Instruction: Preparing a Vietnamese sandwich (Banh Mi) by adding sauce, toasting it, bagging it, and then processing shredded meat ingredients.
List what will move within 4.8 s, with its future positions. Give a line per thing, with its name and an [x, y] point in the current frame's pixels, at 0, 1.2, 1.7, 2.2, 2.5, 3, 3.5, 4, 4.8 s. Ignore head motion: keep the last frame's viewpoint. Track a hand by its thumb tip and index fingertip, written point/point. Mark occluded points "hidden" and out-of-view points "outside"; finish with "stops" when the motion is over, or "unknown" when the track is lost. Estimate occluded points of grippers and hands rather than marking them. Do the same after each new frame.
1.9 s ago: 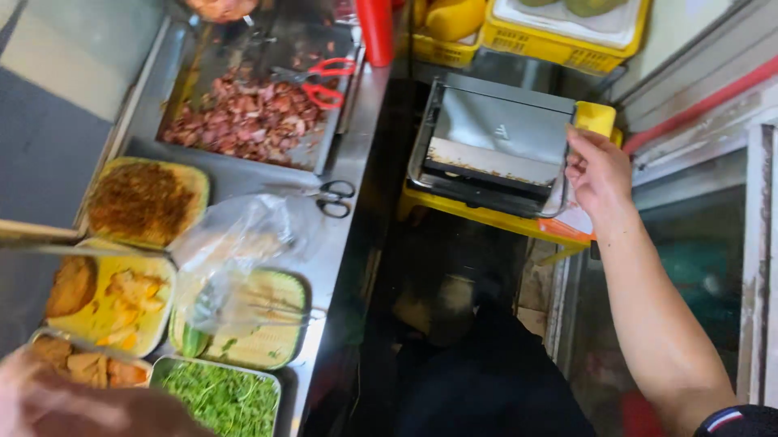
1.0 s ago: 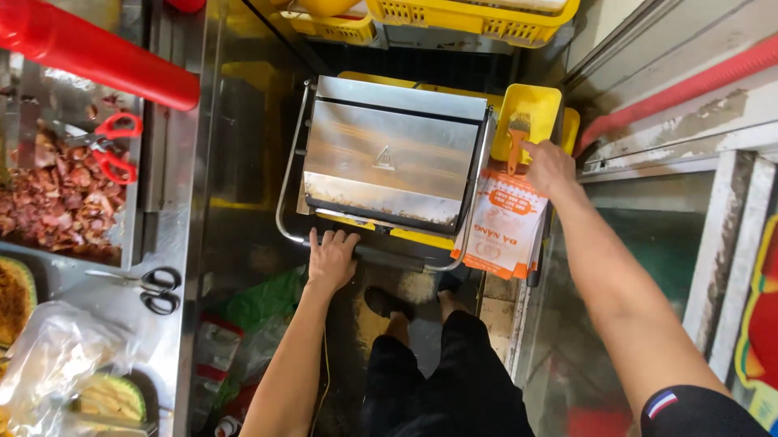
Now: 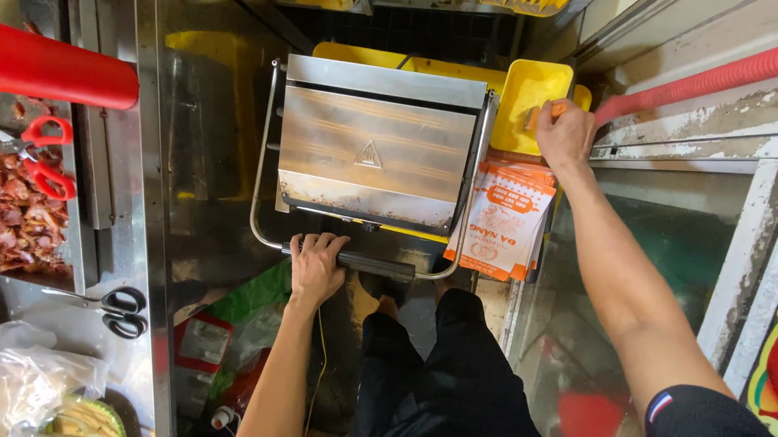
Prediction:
steel sandwich press lid with handle: [372, 155] [387, 120] [405, 102] [364, 152] [370, 155] stops
orange basting brush: [547, 113] [339, 207] [381, 192] [520, 147] stops
white and orange paper sandwich bag: [500, 221] [500, 221] [500, 221] [500, 221] [500, 221] [498, 227] [503, 244] [510, 246] [228, 410]
left hand: [336, 268]/[346, 239] [241, 142]/[244, 134] [255, 114]/[253, 103] [280, 262]/[284, 248] [303, 268]/[304, 254] [330, 278]/[324, 248] [457, 310]/[457, 291] [453, 322]/[455, 301] outside
right hand: [544, 102]/[545, 113] [328, 214]/[338, 203] [364, 198]/[370, 191] [537, 186]/[529, 193] [500, 271]/[524, 283] [510, 278]/[514, 281] [511, 277]/[529, 289] [543, 279]/[545, 278] outside

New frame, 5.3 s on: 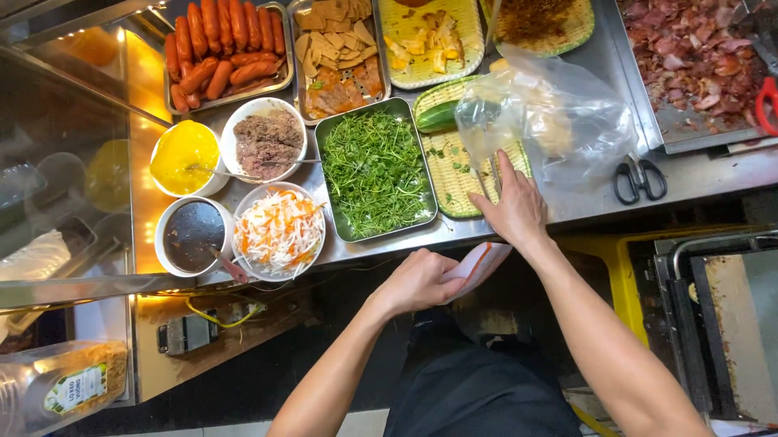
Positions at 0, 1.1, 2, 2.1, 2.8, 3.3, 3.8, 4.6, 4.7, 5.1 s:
steel sandwich press lid with handle: [746, 334] [766, 334] outside outside outside outside stops
toasted banh mi sandwich: hidden hidden outside [777, 302] [666, 420] [753, 389] [777, 307] [719, 132] [725, 120] [752, 74]
white and orange paper sandwich bag: [477, 267] [639, 312] outside outside [659, 310] [672, 320] outside [720, 7] outside [745, 12]
metal tongs: [489, 168] [718, 411] [694, 322] [704, 316] outside outside outside outside outside outside
left hand: [459, 282]/[453, 280] [654, 302]/[660, 301] outside outside [662, 301]/[665, 295] [703, 325]/[699, 315] outside [723, 77]/[696, 83] [708, 51]/[687, 57] [772, 83]/[739, 77]
right hand: [472, 196]/[503, 151] outside [686, 332]/[678, 328] [698, 324]/[687, 319] outside outside outside outside outside outside

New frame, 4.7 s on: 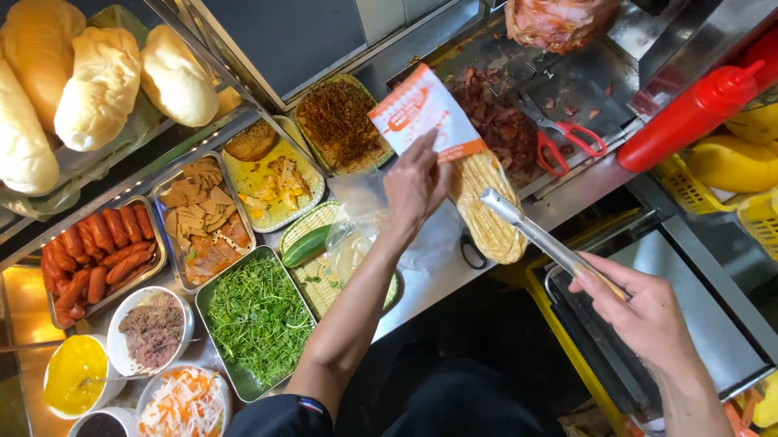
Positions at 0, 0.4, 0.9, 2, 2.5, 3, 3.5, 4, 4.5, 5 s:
toasted banh mi sandwich: [484, 203] [486, 164] [380, 221] [470, 357] [411, 266] [332, 409] outside outside outside outside
white and orange paper sandwich bag: [425, 118] [465, 120] [350, 212] [426, 319] [433, 246] [409, 236] outside outside outside outside
metal tongs: [553, 245] [562, 191] [511, 180] [484, 191] [484, 191] hidden hidden hidden hidden hidden
clear plastic carry bag: [371, 231] [371, 231] hidden [386, 223] [448, 230] [427, 192] outside outside outside outside
left hand: [444, 162]/[436, 166] [479, 186]/[459, 186] [348, 218]/[353, 202] [334, 247]/[336, 244] [422, 335]/[421, 333] [312, 246]/[326, 235] outside outside outside outside
right hand: [584, 277]/[574, 254] [573, 208]/[557, 195] [536, 201]/[525, 183] [459, 323]/[438, 310] [436, 258]/[436, 237] [436, 256]/[415, 219] [283, 398]/[245, 421] outside outside outside

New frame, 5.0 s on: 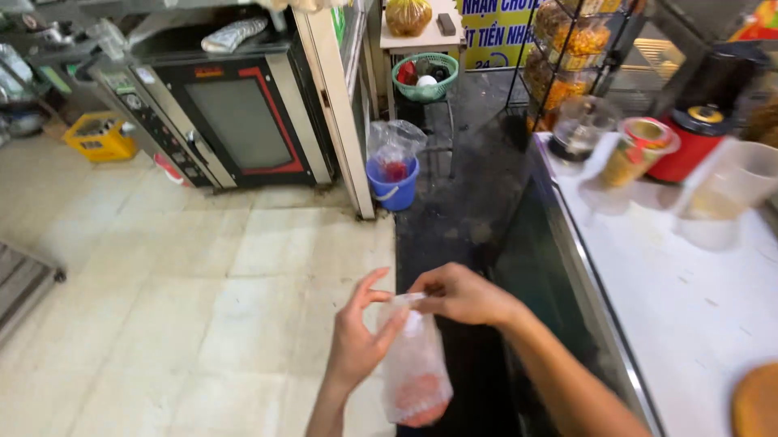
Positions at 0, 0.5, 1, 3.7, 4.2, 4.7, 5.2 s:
toasted banh mi sandwich: [417, 379] [448, 120] [504, 55] hidden hidden hidden hidden
white and orange paper sandwich bag: [417, 379] [448, 120] [504, 55] hidden hidden hidden hidden
clear plastic carry bag: [413, 362] [450, 113] [507, 48] hidden hidden hidden hidden
bunch of banknotes: hidden hidden hidden [677, 64] [628, 41] [585, 38] [516, 179]
left hand: [402, 314]/[388, 274] [376, 126]/[375, 120] [416, 39]/[414, 37] unknown
right hand: [417, 310]/[412, 303] [469, 88]/[468, 93] [531, 22]/[530, 24] [684, 60]/[687, 59] [625, 47]/[627, 47] [583, 40]/[587, 42] [503, 186]/[512, 194]

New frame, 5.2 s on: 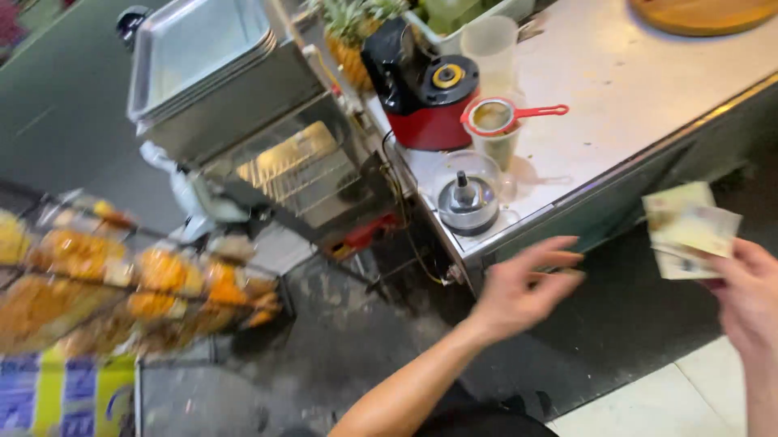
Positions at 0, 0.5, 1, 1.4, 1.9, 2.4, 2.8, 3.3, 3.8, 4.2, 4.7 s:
bunch of banknotes: [689, 231] outside outside outside outside outside outside hidden hidden hidden hidden
left hand: [564, 273]/[568, 249] outside outside outside outside outside outside outside outside unknown
right hand: [703, 249]/[697, 233] outside outside outside outside outside outside outside outside unknown

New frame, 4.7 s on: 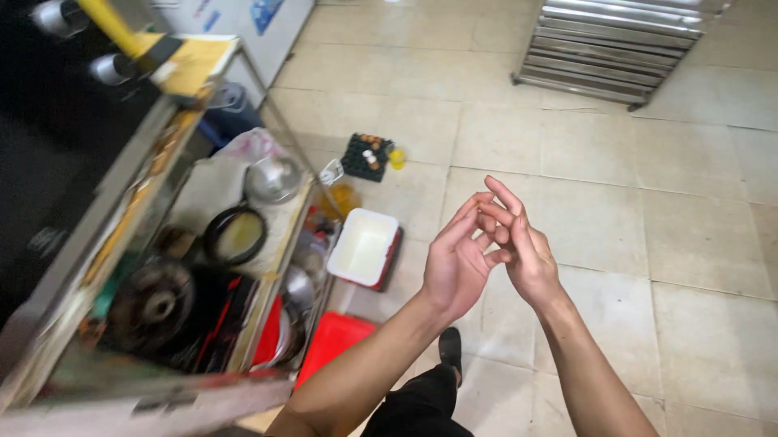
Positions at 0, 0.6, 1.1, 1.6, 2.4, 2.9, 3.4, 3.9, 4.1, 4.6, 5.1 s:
left hand: [469, 212]/[490, 197] [550, 23]/[552, 24] outside outside outside outside outside outside outside outside outside
right hand: [522, 214]/[478, 208] [598, 10]/[578, 14] outside outside outside outside outside outside outside outside outside

